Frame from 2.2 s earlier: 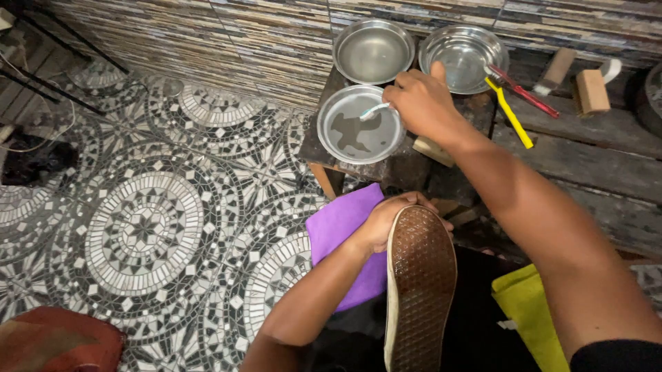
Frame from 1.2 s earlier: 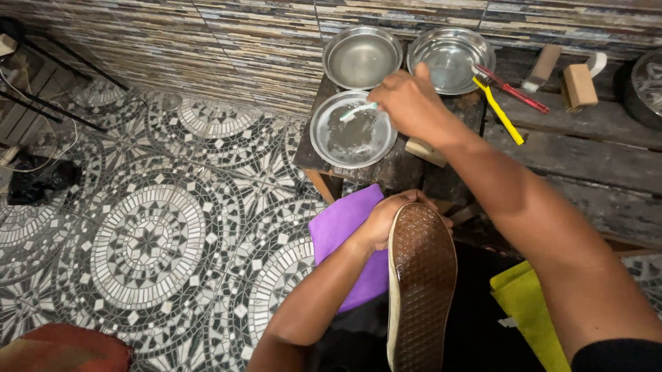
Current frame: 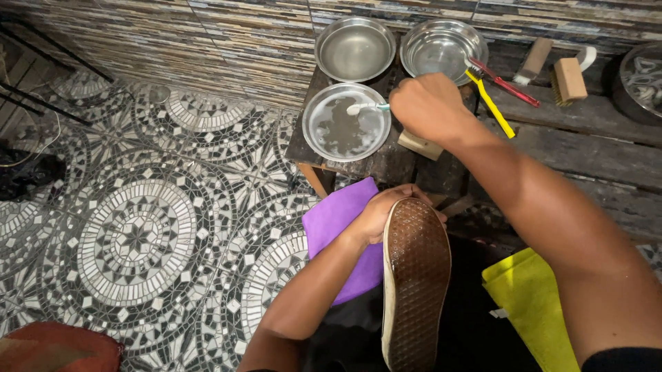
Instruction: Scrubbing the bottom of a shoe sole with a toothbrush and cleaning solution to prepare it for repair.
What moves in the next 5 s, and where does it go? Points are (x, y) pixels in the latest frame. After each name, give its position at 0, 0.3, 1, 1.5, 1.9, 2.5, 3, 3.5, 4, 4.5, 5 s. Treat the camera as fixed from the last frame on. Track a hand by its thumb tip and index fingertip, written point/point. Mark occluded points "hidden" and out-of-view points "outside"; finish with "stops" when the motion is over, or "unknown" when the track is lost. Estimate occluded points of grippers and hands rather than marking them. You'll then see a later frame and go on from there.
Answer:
white and teal toothbrush: (381, 106) (380, 112) (386, 124) (378, 89) (372, 53) (375, 46) (378, 40) (384, 64) (386, 61) (470, 259) (455, 288)
sneaker with brown sole: (416, 281) (416, 283) (417, 278) (417, 262) (414, 252) (413, 256) (413, 254) (412, 255) (410, 273) (422, 278) (425, 292)
left hand: (419, 198)/(439, 207) (417, 197)/(436, 206) (418, 191)/(437, 201) (417, 195)/(434, 204) (423, 198)/(422, 201) (419, 199)/(421, 202) (411, 197)/(425, 201) (415, 199)/(426, 203) (405, 187)/(426, 197) (417, 193)/(445, 214) (415, 200)/(441, 219)
right hand: (403, 100)/(413, 111) (402, 109)/(411, 114) (393, 129)/(410, 133) (395, 96)/(397, 101) (380, 56)/(383, 58) (374, 42)/(381, 55) (386, 49)/(388, 57) (397, 68)/(387, 68) (403, 73)/(396, 66) (481, 250)/(472, 254) (461, 278)/(459, 288)

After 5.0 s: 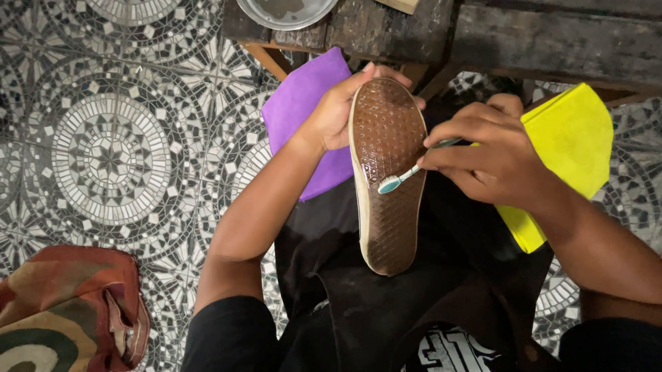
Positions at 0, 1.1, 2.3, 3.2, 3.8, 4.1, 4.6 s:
white and teal toothbrush: (418, 167) (400, 189) (432, 192) (422, 189) (394, 184) (388, 169) (377, 209)
sneaker with brown sole: (389, 176) (383, 187) stops
right hand: (425, 155)/(422, 167) (418, 170)/(395, 188) (451, 164)/(435, 180) (439, 173)/(423, 184) (419, 153)/(406, 162) (411, 150)/(394, 157) (384, 204)/(382, 205)

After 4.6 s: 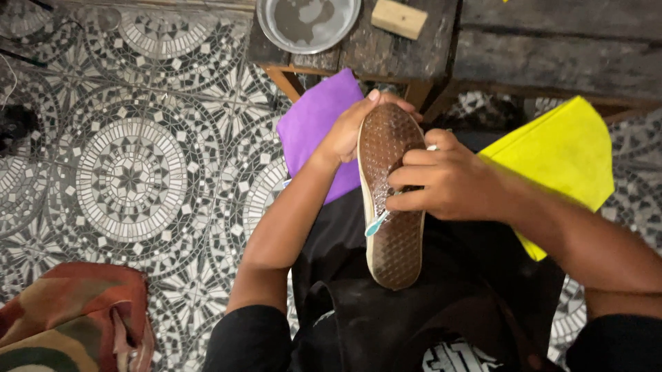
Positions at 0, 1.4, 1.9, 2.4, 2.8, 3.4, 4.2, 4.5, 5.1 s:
white and teal toothbrush: (391, 208) (408, 204) (434, 182) (453, 176) (437, 195) (436, 198) (440, 171) (439, 177) (448, 186)
right hand: (397, 202)/(395, 205) (422, 194)/(409, 202) (444, 181)/(422, 188) (472, 163)/(446, 178) (460, 176)/(443, 180) (455, 181)/(439, 203) (437, 152)/(437, 159) (434, 188)/(417, 198) (460, 179)/(452, 184)

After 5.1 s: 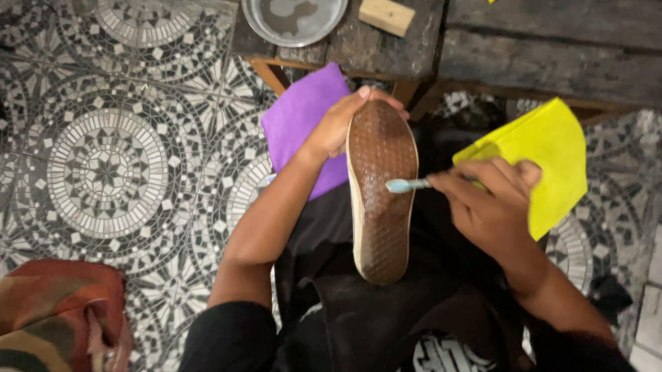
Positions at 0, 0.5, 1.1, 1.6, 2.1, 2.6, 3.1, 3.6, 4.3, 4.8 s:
white and teal toothbrush: (430, 183) (403, 195) (393, 193) (410, 187) (414, 197) (399, 202) (420, 185) (402, 199) (409, 184) (387, 189)
right hand: (443, 176)/(435, 181) (416, 188)/(405, 196) (400, 184)/(393, 192) (426, 171)/(411, 185) (428, 181)/(421, 190) (403, 192)/(398, 200) (429, 171)/(422, 183) (424, 184)/(403, 197) (419, 168)/(415, 178) (406, 179)/(387, 187)

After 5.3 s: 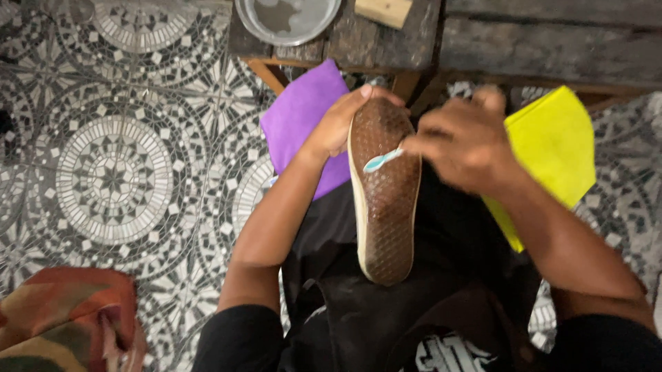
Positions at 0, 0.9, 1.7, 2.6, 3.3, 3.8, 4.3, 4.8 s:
white and teal toothbrush: (401, 151) (444, 168) (417, 206) (380, 195) (385, 192) (409, 154) (401, 196) (432, 163)
right hand: (420, 149)/(399, 150) (459, 151)/(449, 167) (436, 189)/(417, 206) (390, 182)/(376, 193) (404, 177)/(382, 190) (422, 146)/(410, 149) (443, 134)/(420, 150) (437, 183)/(416, 194)

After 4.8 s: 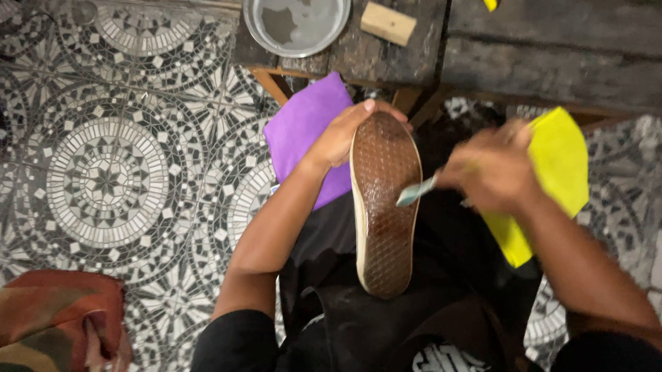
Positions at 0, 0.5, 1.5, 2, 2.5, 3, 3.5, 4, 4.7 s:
white and teal toothbrush: (435, 181) (439, 195) (427, 160) (391, 198) (397, 142) (383, 199) (390, 144) (388, 199) (391, 170)
right hand: (440, 200)/(419, 211) (464, 171)/(450, 183) (423, 195)/(404, 207) (405, 183)/(390, 196) (409, 132)/(403, 136) (390, 193)/(390, 195) (415, 134)/(396, 135) (414, 186)/(384, 200) (410, 160)/(398, 163)

